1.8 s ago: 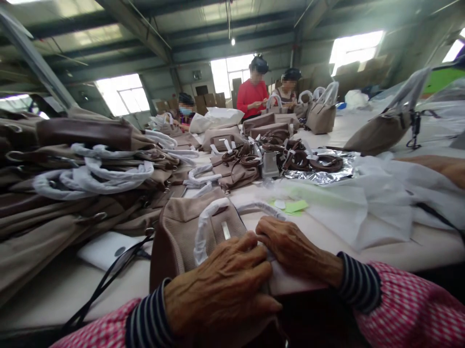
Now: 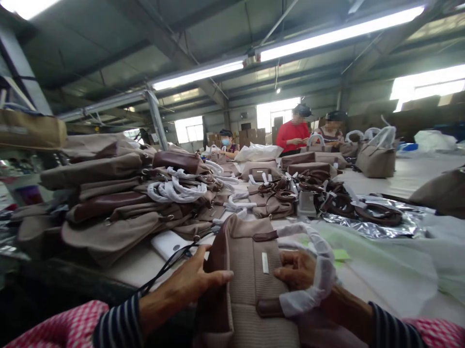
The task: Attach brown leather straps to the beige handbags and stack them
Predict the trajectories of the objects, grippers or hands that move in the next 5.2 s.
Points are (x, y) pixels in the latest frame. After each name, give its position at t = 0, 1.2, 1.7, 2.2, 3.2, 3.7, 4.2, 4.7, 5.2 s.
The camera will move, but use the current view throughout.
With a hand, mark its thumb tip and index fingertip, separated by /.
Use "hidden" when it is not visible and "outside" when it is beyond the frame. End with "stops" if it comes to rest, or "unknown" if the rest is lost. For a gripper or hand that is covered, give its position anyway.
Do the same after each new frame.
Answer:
beige handbag with wrapped handles: (246, 278) (247, 283) (247, 291) (247, 290) (243, 276) (247, 285) (245, 263) (238, 262) (257, 257)
left hand: (230, 268)/(218, 249) (235, 197)/(236, 222) (233, 197)/(235, 223) (230, 196)/(235, 221) (204, 196)/(215, 219) (266, 241)/(262, 231) (263, 250)/(262, 233) (212, 260)/(203, 262) (222, 279)/(213, 262)
right hand: (274, 272)/(268, 276) (269, 223)/(267, 224) (261, 221)/(266, 228) (273, 252)/(289, 263) (269, 256)/(265, 260) (268, 256)/(274, 261) (303, 281)/(286, 262) (272, 280)/(278, 271) unknown

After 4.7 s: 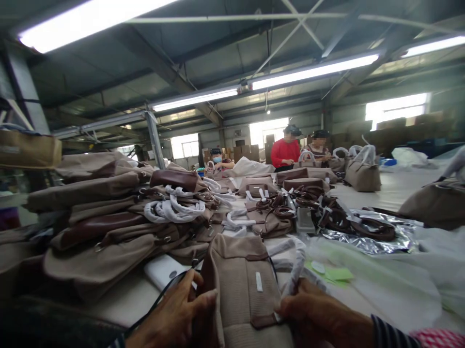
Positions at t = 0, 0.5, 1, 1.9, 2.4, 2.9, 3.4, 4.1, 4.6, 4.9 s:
beige handbag with wrapped handles: (241, 288) (261, 281) (201, 174) hidden hidden hidden hidden hidden hidden hidden
beige handbag with wrapped handles: (207, 232) (207, 232) (207, 232) (207, 232) (197, 240) (196, 243) (202, 242) (237, 271) (243, 281) (241, 286)
left hand: (213, 288)/(202, 290) (226, 309)/(214, 290) (176, 178)/(171, 173) (203, 222)/(205, 214) (191, 222)/(201, 212) (190, 221)/(200, 212) (190, 219)/(200, 211) (222, 232)/(222, 224) (226, 256)/(232, 255) (277, 270)/(274, 267)

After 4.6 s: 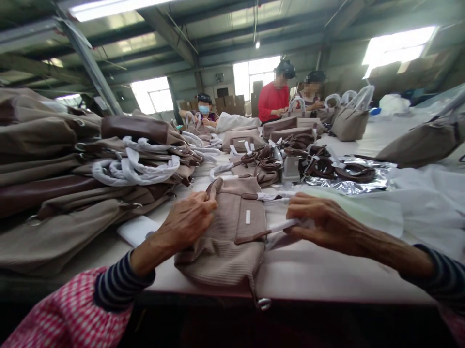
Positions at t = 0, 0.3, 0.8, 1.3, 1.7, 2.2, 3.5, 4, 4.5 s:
beige handbag with wrapped handles: (227, 232) (224, 240) (217, 246) (222, 263) (232, 262) (230, 256) (230, 262) stops
left hand: (208, 212)/(215, 210) (264, 222)/(261, 219) (228, 203)/(229, 230) (255, 221)/(275, 216) (254, 197)/(251, 201) (248, 190)/(244, 192) (248, 208)/(258, 210) (245, 203)/(253, 204) (247, 206)/(253, 209)
right hand: (286, 226)/(297, 230) (253, 203)/(247, 201) (250, 223)/(255, 236) unknown

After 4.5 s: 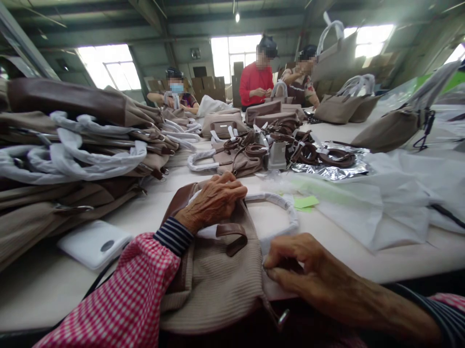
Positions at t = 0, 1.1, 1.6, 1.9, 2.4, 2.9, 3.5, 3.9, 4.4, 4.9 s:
beige handbag with wrapped handles: (217, 266) (228, 265) (222, 269) (222, 272) (222, 270) (219, 259) (234, 267) (220, 265) (219, 269) (221, 269)
left hand: (233, 199)/(240, 202) (270, 224)/(261, 233) (229, 214)/(205, 232) (228, 214)/(204, 230) (237, 208)/(228, 218) (220, 189)/(225, 203) (254, 200)/(240, 214) (235, 193)/(248, 194) (229, 200)/(220, 209) (227, 196)/(212, 210)

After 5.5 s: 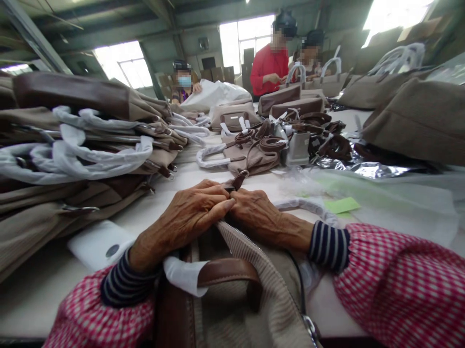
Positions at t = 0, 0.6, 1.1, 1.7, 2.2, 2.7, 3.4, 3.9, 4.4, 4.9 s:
beige handbag with wrapped handles: (236, 290) (237, 291) (233, 296) (232, 292) (236, 292) (237, 299) (234, 283) (235, 285) (235, 287) (232, 291)
small green tag: hidden hidden hidden hidden hidden hidden (341, 204) (341, 204) (344, 189) (238, 233)
left hand: (233, 199)/(227, 216) (224, 195)/(224, 212) (219, 203)/(229, 210) (220, 205)/(214, 223) (229, 231)/(226, 236) (250, 237)/(234, 236) (241, 249)/(231, 238) unknown
right hand: (228, 210)/(233, 216) (228, 211)/(231, 213) (231, 208)/(233, 207) (250, 242)/(261, 252) (248, 246)/(248, 250) (241, 250)/(238, 242) (245, 241)/(249, 243) (356, 202)/(339, 201) (353, 189)/(346, 197) (234, 230)/(242, 239)

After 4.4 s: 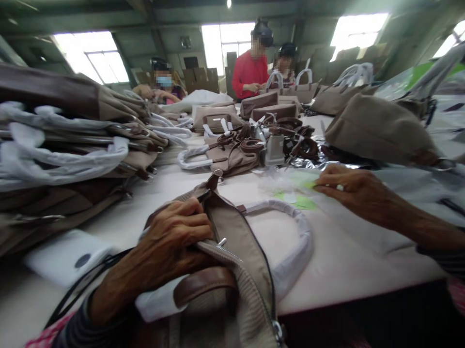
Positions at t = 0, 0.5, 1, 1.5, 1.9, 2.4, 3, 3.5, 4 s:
beige handbag with wrapped handles: (214, 280) (211, 285) (207, 289) (211, 286) (213, 278) (213, 292) (212, 274) (206, 280) (206, 274)
small green tag: (310, 185) (218, 231) hidden hidden hidden hidden hidden hidden hidden
left hand: (222, 253)/(214, 245) (220, 257)/(212, 249) (208, 241)/(200, 247) (208, 249)/(205, 248) (210, 246)/(208, 244) (216, 247)/(206, 245) (209, 199)/(204, 218) (199, 198)/(204, 199) (199, 202)/(205, 205)
right hand: (315, 184)/(311, 192) (214, 228)/(221, 236) (207, 225)/(208, 231) (215, 226)/(212, 234) (231, 241)/(223, 246) (219, 239)/(220, 238) (203, 211)/(204, 207) (206, 209)/(206, 204) (208, 212)/(207, 212)

